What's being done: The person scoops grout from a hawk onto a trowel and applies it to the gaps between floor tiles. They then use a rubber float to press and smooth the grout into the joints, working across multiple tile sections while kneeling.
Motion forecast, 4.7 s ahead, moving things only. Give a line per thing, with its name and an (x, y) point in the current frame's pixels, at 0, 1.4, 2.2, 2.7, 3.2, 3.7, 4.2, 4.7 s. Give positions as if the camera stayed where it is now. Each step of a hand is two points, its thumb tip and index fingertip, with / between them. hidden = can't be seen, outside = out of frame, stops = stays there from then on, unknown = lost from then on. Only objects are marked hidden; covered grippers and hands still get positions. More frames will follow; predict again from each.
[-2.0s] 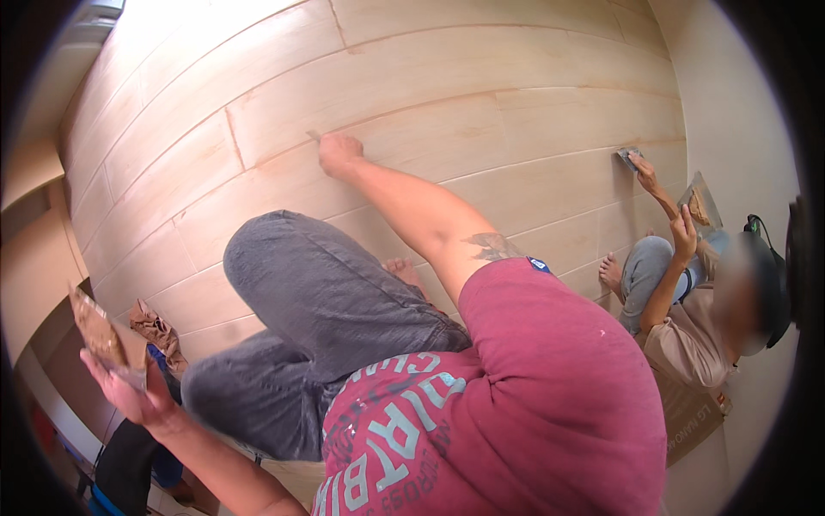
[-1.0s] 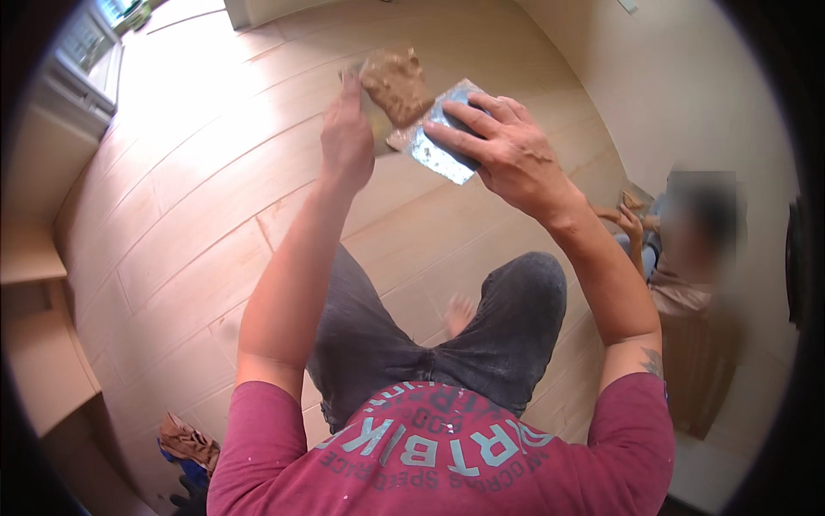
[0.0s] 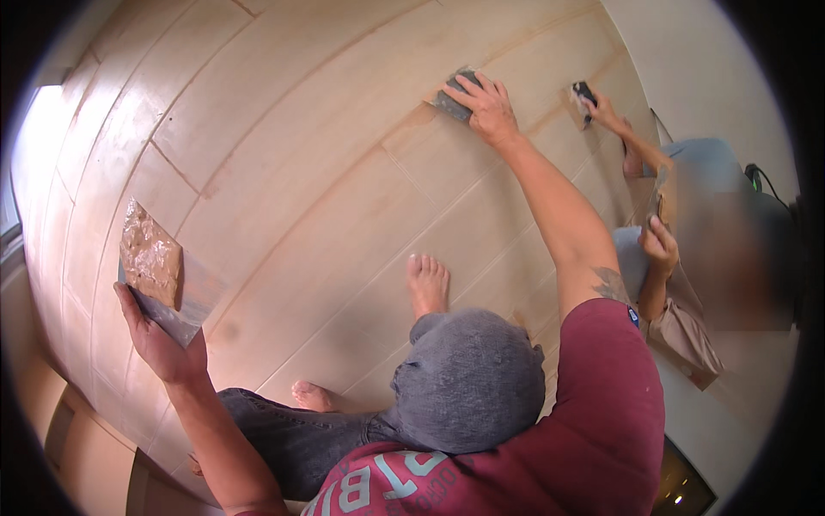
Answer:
metal plate with brown grout: (165, 272) (190, 311) (197, 312) (198, 306) (194, 303) (195, 306) (192, 318) (207, 288)
small dark steel scraper: (455, 97) (421, 119) (415, 185) (452, 187) (430, 173) (502, 157) (499, 48) (469, 73)
left hand: (121, 294)/(137, 259) (144, 337)/(158, 296) (142, 334)/(161, 297) (142, 331)/(160, 296) (145, 333)/(154, 298) (152, 330)/(157, 295) (158, 339)/(155, 315) (155, 309)/(171, 273)
right hand: (482, 116)/(450, 97) (433, 136)/(423, 122) (433, 192)/(438, 186) (457, 196)/(450, 181) (449, 175)/(422, 164) (513, 169)/(506, 157) (499, 57)/(502, 57) (469, 86)/(470, 85)

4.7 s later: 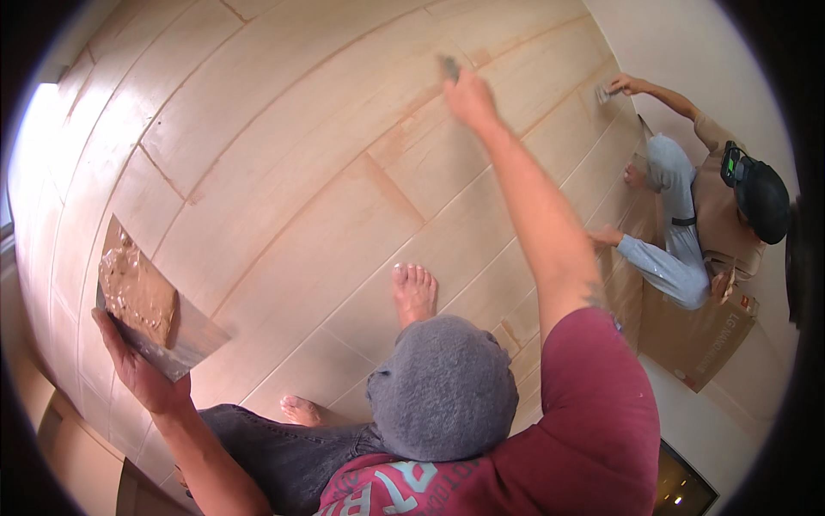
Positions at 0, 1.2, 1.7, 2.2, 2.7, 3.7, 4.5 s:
metal plate with brown grout: (152, 302) (175, 315) (176, 300) (179, 299) (181, 306) (177, 259) (205, 495)
small dark steel scraper: (450, 68) (427, 21) (500, 108) (436, 55) (448, 52) (449, 160) (120, 249)
left hand: (102, 323)/(118, 285) (126, 338)/(141, 300) (123, 319)/(141, 279) (124, 316)/(143, 279) (127, 322)/(147, 284) (132, 307)/(132, 270) outside/(175, 489)
right hand: (448, 83)/(450, 82) (444, 23)/(423, 18) (519, 104)/(501, 100) (453, 64)/(455, 64) (464, 56)/(450, 47) (451, 141)/(436, 143) (107, 240)/(113, 225)

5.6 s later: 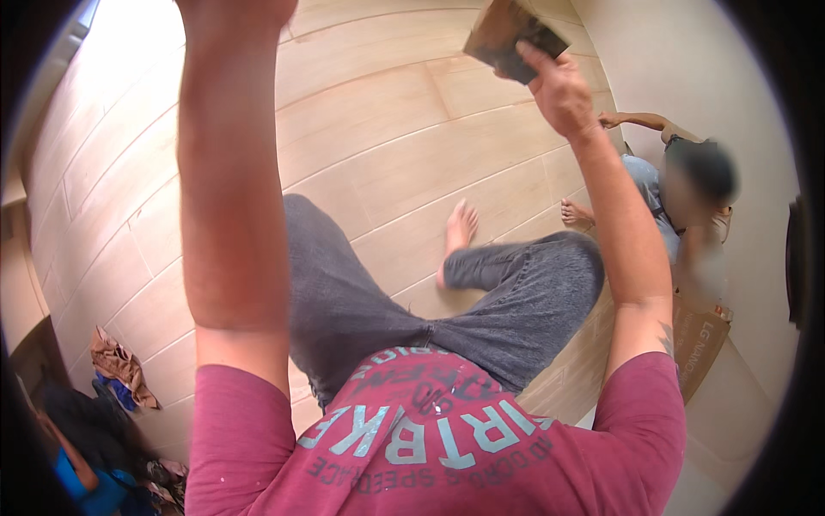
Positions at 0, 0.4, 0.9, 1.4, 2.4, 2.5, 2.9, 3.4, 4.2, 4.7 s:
metal plate with brown grout: (268, 119) (292, 83) (275, 95) (276, 111) (292, 114) (294, 112) (277, 109) (322, 93) (277, 109) (270, 113)
small dark steel scraper: (514, 39) (434, 111) (477, 109) (501, 112) (456, 101) (437, 111) (405, 141) (378, 145) (426, 121) (354, 157)
right hand: (512, 55)/(499, 38) (444, 122)/(430, 105) (487, 122)/(469, 107) (516, 117)/(498, 100) (463, 106)/(459, 100) (442, 116)/(438, 111) (419, 143)/(403, 129) (397, 157)/(378, 137) (430, 132)/(428, 125) (373, 169)/(361, 150)

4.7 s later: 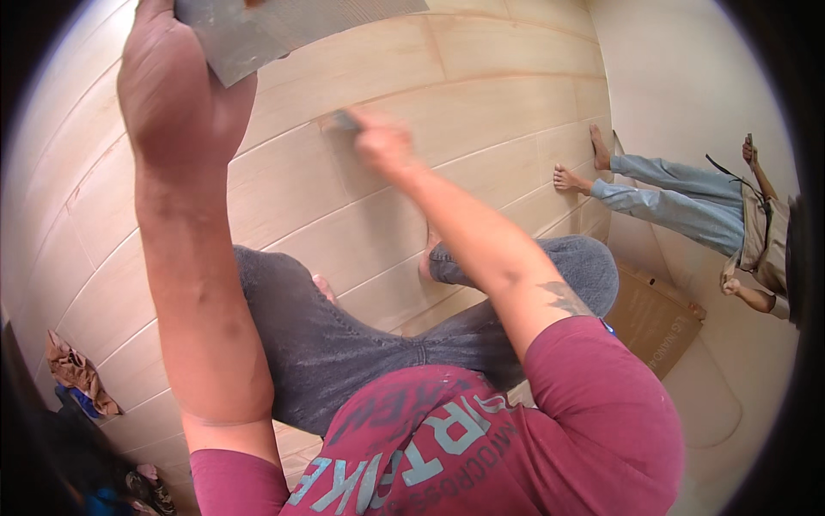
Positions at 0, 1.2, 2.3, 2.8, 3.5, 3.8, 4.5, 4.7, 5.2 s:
metal plate with brown grout: (284, 18) (248, 22) hidden hidden hidden hidden (83, 478) (83, 476) (90, 482)
small dark steel scraper: (347, 121) (275, 139) (77, 116) (82, 218) (112, 236) (104, 216) (133, 281) (121, 252) (151, 248)
right hand: (369, 136)/(355, 114) (291, 147)/(293, 141) (79, 117)/(78, 129) (89, 205)/(81, 228) (120, 222)/(112, 244) (107, 215)/(106, 218) (138, 278)/(139, 277) (132, 255)/(129, 247) (162, 248)/(153, 235)

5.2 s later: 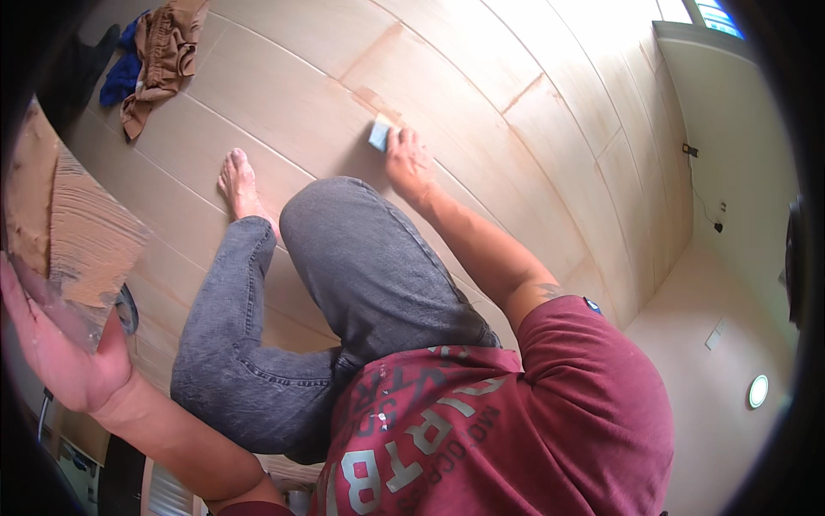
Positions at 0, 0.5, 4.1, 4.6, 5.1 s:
metal plate with brown grout: (67, 226) hidden hidden (75, 97) hidden
small dark steel scraper: (383, 134) (406, 171) (393, 126) (471, 236) (529, 262)
right hand: (393, 153)/(396, 132) (430, 186)/(432, 162) (397, 146)/(396, 134) (480, 252)/(483, 228) (511, 272)/(519, 260)

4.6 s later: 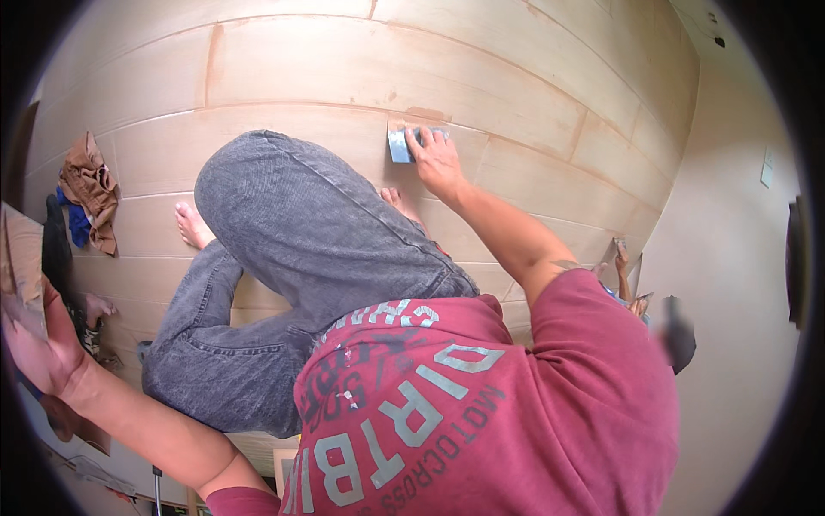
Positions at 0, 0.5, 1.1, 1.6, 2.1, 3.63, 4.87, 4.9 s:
metal plate with brown grout: (22, 268) hidden hidden hidden hidden hidden (464, 204) (469, 208)
small dark steel scraper: (407, 142) (494, 135) (332, 104) (467, 158) (462, 119) (437, 149) (494, 305) (496, 307)
right hand: (427, 152)/(415, 127) (479, 155)/(483, 139) (348, 120)/(348, 112) (480, 174)/(475, 149) (456, 137)/(461, 131) (436, 172)/(446, 151) (488, 316)/(502, 304) (492, 318)/(504, 307)

